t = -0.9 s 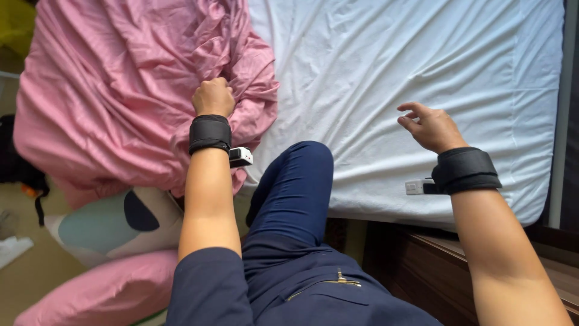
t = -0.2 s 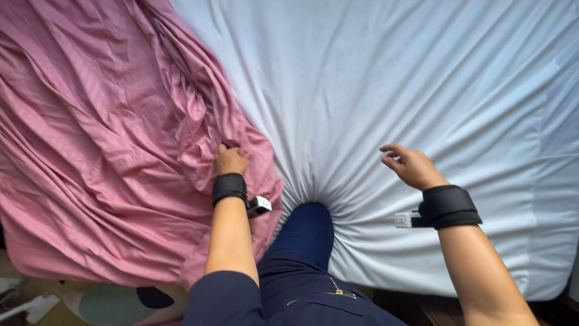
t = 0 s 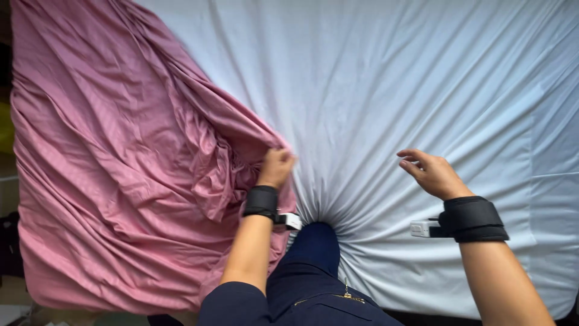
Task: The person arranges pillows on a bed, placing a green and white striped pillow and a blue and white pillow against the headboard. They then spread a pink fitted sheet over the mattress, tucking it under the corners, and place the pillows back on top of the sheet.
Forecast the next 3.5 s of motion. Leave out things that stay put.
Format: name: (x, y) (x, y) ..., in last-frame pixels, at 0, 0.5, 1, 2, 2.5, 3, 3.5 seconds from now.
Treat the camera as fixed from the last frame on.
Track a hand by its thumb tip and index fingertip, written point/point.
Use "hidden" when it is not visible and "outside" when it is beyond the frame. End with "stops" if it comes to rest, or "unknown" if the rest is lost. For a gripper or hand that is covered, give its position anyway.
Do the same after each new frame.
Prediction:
pink fitted sheet: (136, 172) (173, 160) (265, 188) (254, 191) (224, 162) (226, 129) (233, 116)
left hand: (295, 156)/(288, 160) (428, 135)/(426, 131) (376, 125)/(339, 130) (522, 139)/(530, 138) (441, 96)/(425, 100) (442, 85)/(406, 48) outside
right hand: (401, 162)/(398, 153) (387, 152)/(385, 146) (466, 125)/(449, 122) (472, 97)/(458, 99) (500, 96)/(481, 92) outside (454, 79)/(441, 77)

